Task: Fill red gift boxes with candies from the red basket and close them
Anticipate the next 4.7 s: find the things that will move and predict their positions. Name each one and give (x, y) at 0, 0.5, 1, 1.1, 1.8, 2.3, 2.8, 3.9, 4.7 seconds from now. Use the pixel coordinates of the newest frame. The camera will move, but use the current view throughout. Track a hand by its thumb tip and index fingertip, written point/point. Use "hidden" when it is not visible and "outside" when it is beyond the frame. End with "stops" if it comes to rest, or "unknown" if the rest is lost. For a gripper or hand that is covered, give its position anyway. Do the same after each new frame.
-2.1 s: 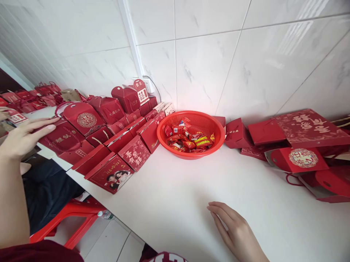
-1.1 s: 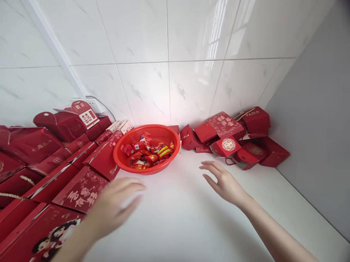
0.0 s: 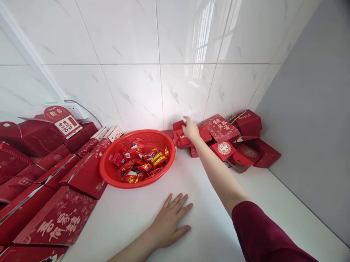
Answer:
small red gift box with rounded flaps and cord handles: (181, 134) (189, 162) (168, 219) (174, 214) (171, 215) (171, 211) (176, 212) (176, 213) (177, 202)
left hand: (189, 229)/(194, 204) (188, 247)/(194, 243) (156, 192)/(147, 197) (157, 195)/(150, 199) (157, 199)/(155, 202) (161, 204)/(148, 213) (163, 209)/(156, 211) (172, 192)/(169, 201) (180, 230)/(163, 179)
right hand: (185, 124)/(184, 117) (218, 153)/(223, 150) (197, 203)/(194, 211) (195, 204)/(193, 213) (194, 235)/(187, 236) (187, 212)/(191, 219) (187, 198)/(177, 180) (180, 248)/(185, 230) (180, 225)/(188, 178)

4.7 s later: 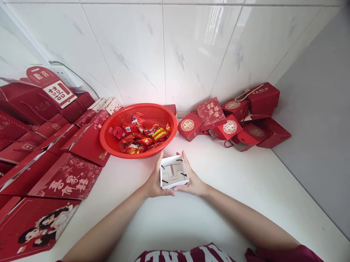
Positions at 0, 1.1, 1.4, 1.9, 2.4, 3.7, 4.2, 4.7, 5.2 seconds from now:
red candy packet with cartoon print: (118, 132) hidden hidden (125, 131) (124, 133) (174, 175) (178, 174) (179, 177) (181, 176)
left hand: (175, 195)/(161, 152) (128, 136)/(125, 131) (128, 121)/(126, 124) (132, 136)/(126, 127) (126, 138)/(126, 135) (174, 176)/(181, 172) (172, 166)/(175, 170) (171, 175)/(186, 174) (176, 177)/(181, 168)
right hand: (175, 191)/(185, 152) (177, 191)/(179, 155) stops

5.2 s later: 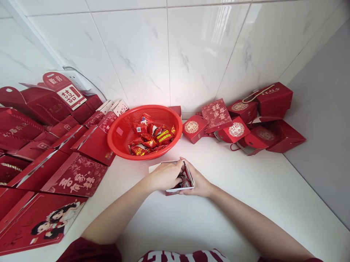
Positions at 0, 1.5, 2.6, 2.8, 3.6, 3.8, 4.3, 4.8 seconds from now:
small red gift box with rounded flaps and cord handles: (181, 178) (175, 177) (174, 176) (174, 177) (174, 176) (175, 176) (176, 177) (181, 185)
small red and gold wrapped candy: hidden hidden hidden hidden (156, 110) (162, 115) (179, 176) (179, 176)
left hand: (179, 179)/(184, 171) (165, 138)/(167, 142) (163, 129)/(161, 127) (163, 130)/(161, 128) (163, 117)/(163, 110) (169, 123)/(173, 113) (164, 168)/(160, 153) (167, 183)/(164, 165)
right hand: (181, 196)/(182, 158) (179, 195)/(181, 158) (178, 195)/(180, 157) (179, 195)/(180, 157) (179, 195)/(181, 157) (179, 195)/(181, 157) (179, 195)/(182, 157) (186, 205)/(190, 164)

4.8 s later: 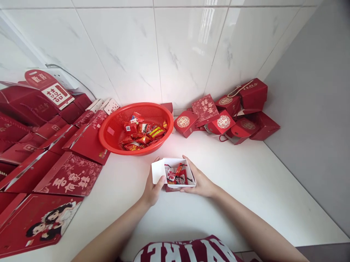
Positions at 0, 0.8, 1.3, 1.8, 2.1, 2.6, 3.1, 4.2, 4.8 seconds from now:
small red gift box with rounded flaps and cord handles: (176, 175) (174, 179) (171, 171) (169, 175) stops
right hand: (182, 192)/(184, 156) (184, 200)/(191, 157) (186, 180)/(193, 156) (178, 193)/(173, 178) (179, 182)/(173, 178) (177, 189)/(173, 181) (179, 191)/(174, 190) (176, 190)/(172, 190) (182, 186)/(178, 178)

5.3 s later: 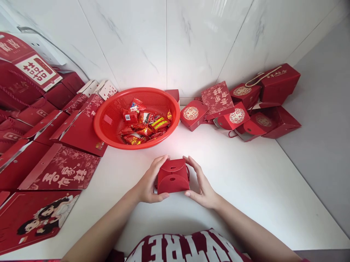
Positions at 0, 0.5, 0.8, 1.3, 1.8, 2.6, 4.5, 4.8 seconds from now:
small red gift box with rounded flaps and cord handles: (173, 176) (172, 173) (172, 173) (171, 173) (170, 172) (146, 181) (86, 76) (83, 72)
left hand: (169, 196)/(166, 157) (155, 166)/(161, 153) (168, 193)/(164, 155) (172, 192)/(170, 158) (168, 185)/(170, 160) (161, 193)/(157, 166) (89, 75)/(70, 60) (90, 69)/(62, 57)
right hand: (186, 194)/(191, 158) (195, 194)/(184, 178) (189, 182)/(184, 166) (186, 185)/(178, 171) (187, 187)/(178, 172) (178, 212)/(166, 203) unknown

